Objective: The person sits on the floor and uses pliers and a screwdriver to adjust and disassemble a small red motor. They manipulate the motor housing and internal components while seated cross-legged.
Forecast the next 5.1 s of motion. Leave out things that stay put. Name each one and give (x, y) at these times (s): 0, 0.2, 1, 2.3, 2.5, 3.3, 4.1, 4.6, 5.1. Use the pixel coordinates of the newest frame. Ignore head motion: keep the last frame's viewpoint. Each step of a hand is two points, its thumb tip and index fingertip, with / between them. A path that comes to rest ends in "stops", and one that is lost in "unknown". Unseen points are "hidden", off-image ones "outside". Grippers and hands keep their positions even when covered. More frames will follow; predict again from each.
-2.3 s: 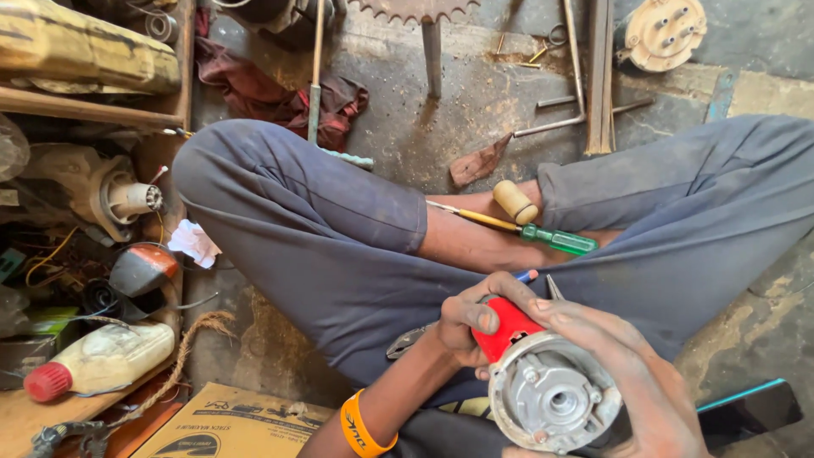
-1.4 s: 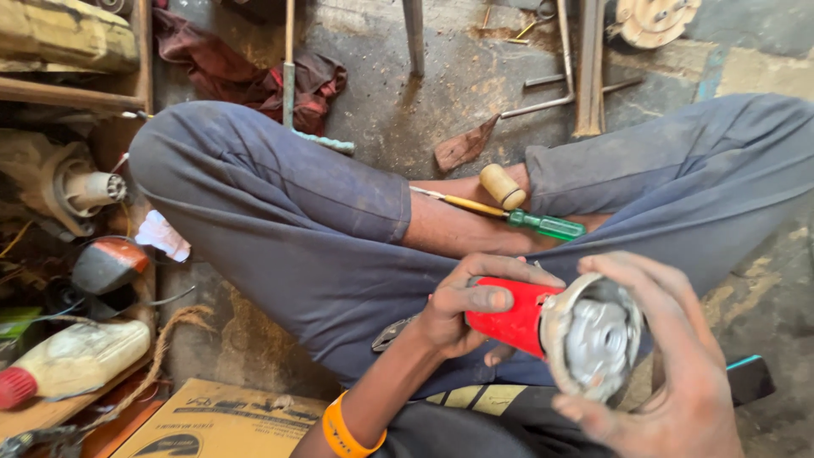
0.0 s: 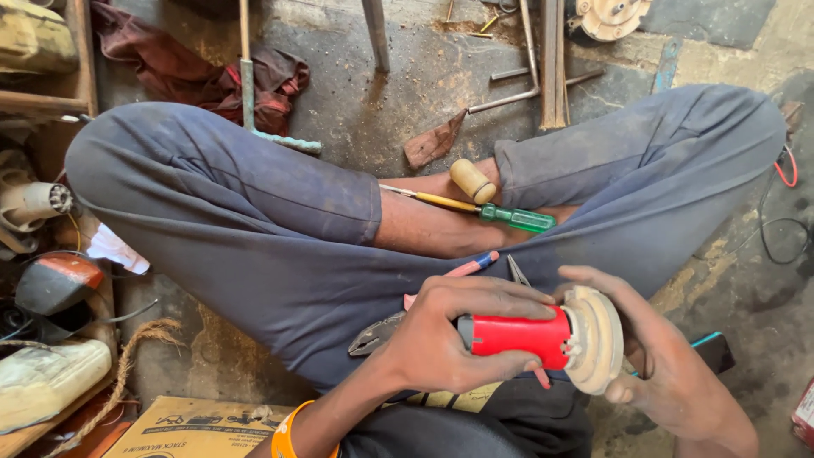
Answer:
red motor with metal end cap: (544, 337) (536, 354) (520, 353) (529, 366) (506, 345) (489, 285) (478, 242) (481, 195) (467, 57)
left hand: (528, 369)/(541, 322) (519, 385)/(537, 334) (498, 358)/(520, 325) (513, 387)/(535, 346) (497, 359)/(519, 327) (451, 258)/(512, 249) (433, 220)/(491, 205) (427, 176)/(481, 149) (459, 31)/(483, 38)
right hand: (614, 394)/(571, 272) (579, 423)/(551, 294) (546, 414)/(539, 297) (544, 421)/(541, 313) (529, 397)/(527, 279) (496, 393)/(539, 203) (529, 303)/(553, 184) (497, 239)/(495, 134) (449, 105)/(444, 11)

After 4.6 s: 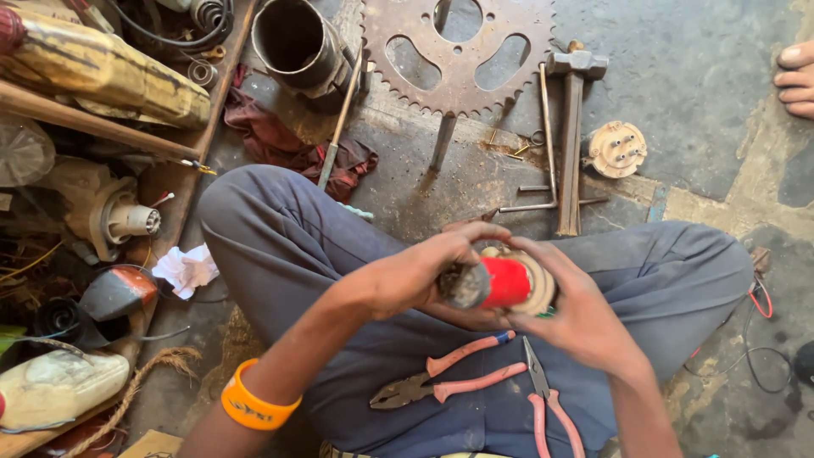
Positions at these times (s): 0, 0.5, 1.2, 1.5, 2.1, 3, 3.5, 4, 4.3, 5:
red motor with metal end cap: (501, 282) (495, 188) (512, 195) (515, 222) (545, 312) (542, 333) (543, 346) (541, 347) (537, 342) (529, 335)
left hand: (468, 260)/(505, 249) (494, 171)/(508, 178) (508, 220)/(515, 205) (516, 255)/(516, 238) (540, 352)/(539, 328) (528, 364)/(537, 328) (526, 358)/(545, 323) (527, 360)/(549, 324) (525, 362)/(548, 319) (515, 368)/(527, 340)
right hand: (509, 321)/(514, 241) (478, 217)/(483, 157) (519, 222)/(521, 147) (551, 215)/(530, 174) (577, 287)/(548, 276) (578, 314)/(553, 300) (574, 351)/(560, 308) (567, 360)/(560, 304) (561, 351)/(554, 298) (542, 334)/(529, 301)

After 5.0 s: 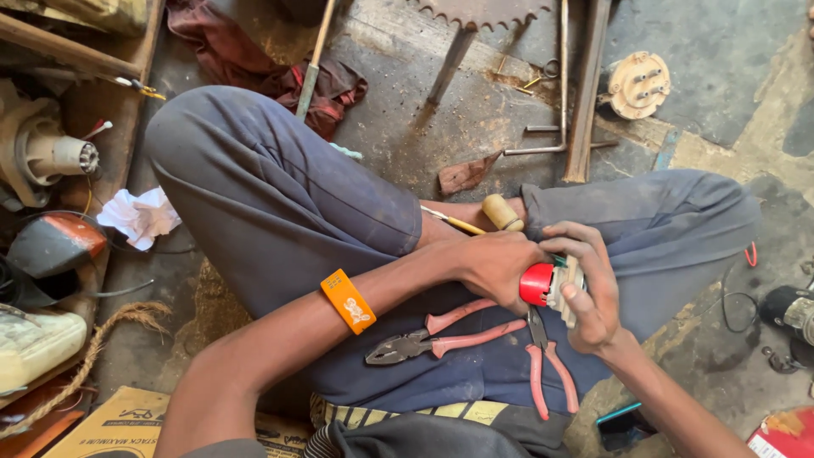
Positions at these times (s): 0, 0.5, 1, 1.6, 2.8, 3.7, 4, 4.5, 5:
red motor with metal end cap: (542, 284) (526, 274) (527, 273) (518, 273) (527, 282) (533, 291) (532, 291) (536, 293) (529, 282)
left hand: (521, 315)/(532, 285) (510, 309)/(524, 285) (510, 306)/(528, 281) (502, 304)/(529, 280) (512, 314)/(520, 290) (505, 321)/(516, 296) (504, 321)/(516, 294) (508, 320)/(520, 297) (512, 316)/(531, 298)
right hand: (566, 288)/(547, 250) (546, 255)/(525, 244) (547, 246)/(523, 228) (535, 250)/(511, 235) (549, 330)/(545, 249) (550, 327)/(562, 265) (546, 327)/(558, 260) (569, 313)/(570, 235) (522, 299)/(520, 245)

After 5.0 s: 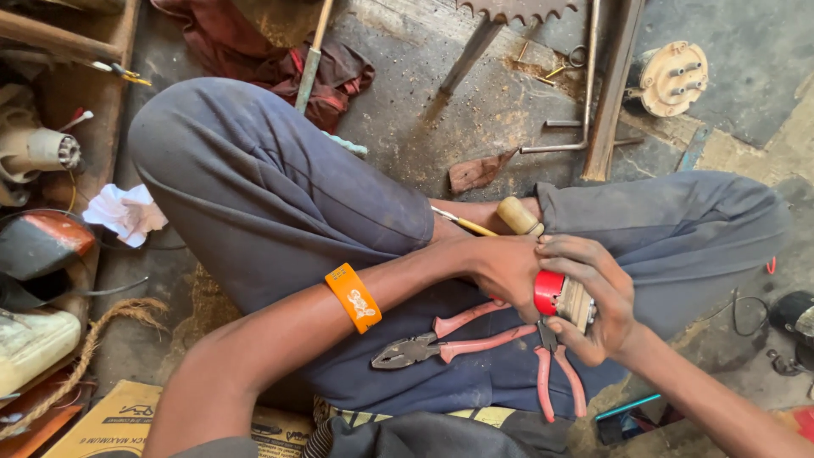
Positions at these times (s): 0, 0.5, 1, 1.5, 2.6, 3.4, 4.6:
red motor with metal end cap: (553, 294) (553, 291) (552, 289) (549, 287) (559, 306) (560, 310) (569, 254)
left hand: (531, 323)/(551, 303) (529, 325)/(546, 305) (524, 321)/(539, 302) (523, 316)/(526, 299) (528, 307)/(547, 280) (528, 305)/(552, 280) (561, 277)/(577, 238)
right hand: (550, 321)/(551, 261) (556, 303)/(553, 248) (569, 294)/(553, 252) (562, 296)/(549, 250) (570, 346)/(596, 274) (574, 355)/(591, 277) (618, 280)/(598, 218)

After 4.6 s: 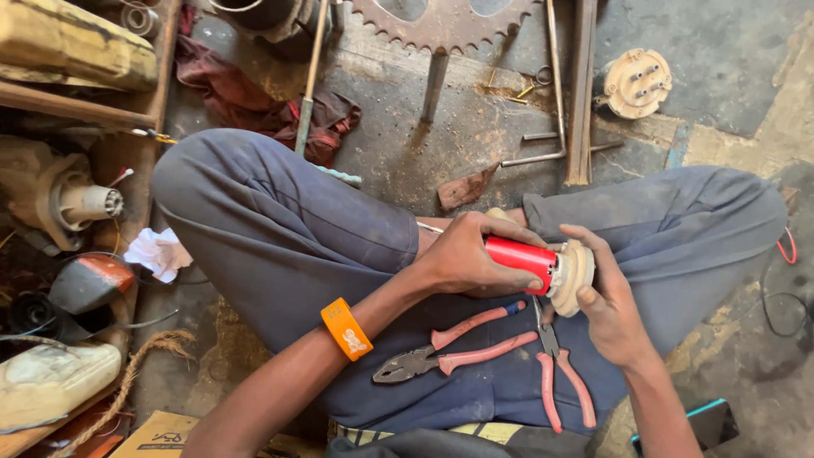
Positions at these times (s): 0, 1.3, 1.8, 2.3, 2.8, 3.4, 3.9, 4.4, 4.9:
red motor with metal end cap: (537, 266) (534, 257) (536, 263) (530, 267) (532, 274) (529, 268) (528, 269) (535, 261) (522, 247)
left hand: (529, 287)/(542, 250) (529, 282)/(540, 234) (528, 285)/(540, 242) (526, 286)/(536, 251) (528, 286)/(534, 259) (526, 275)/(530, 254) (527, 274)/(532, 257) (528, 262)/(530, 248) (524, 239)/(524, 232)
right hand: (580, 284)/(566, 232) (568, 266)/(560, 218) (561, 289)/(568, 231) (544, 330)/(569, 243) (558, 327)/(567, 252) (558, 327)/(587, 230) (576, 308)/(570, 245) (584, 270)/(551, 262) (549, 291)/(573, 220)

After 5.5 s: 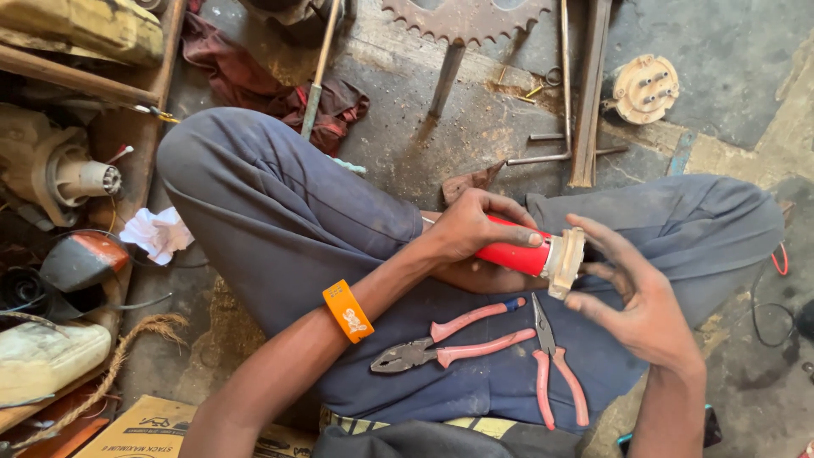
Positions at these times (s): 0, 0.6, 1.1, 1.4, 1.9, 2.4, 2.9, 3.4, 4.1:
red motor with metal end cap: (528, 252) (531, 242) (531, 251) (532, 244) (531, 251) (529, 250) (534, 259) (533, 259) (530, 275)
left hand: (533, 241)/(532, 234) (534, 227)/(535, 227) (533, 228)/(533, 227) (532, 215)/(532, 227) (535, 221)/(532, 232) (531, 213)/(531, 233) (517, 221)/(531, 241) (527, 223)/(531, 242) (531, 240)/(527, 249)
right hand: (568, 302)/(585, 218) (578, 286)/(598, 212) (585, 266)/(562, 252) (597, 253)/(575, 224) (573, 277)/(567, 234) (543, 302)/(581, 220) (573, 295)/(567, 237) (574, 296)/(566, 243) (569, 292)/(558, 261)

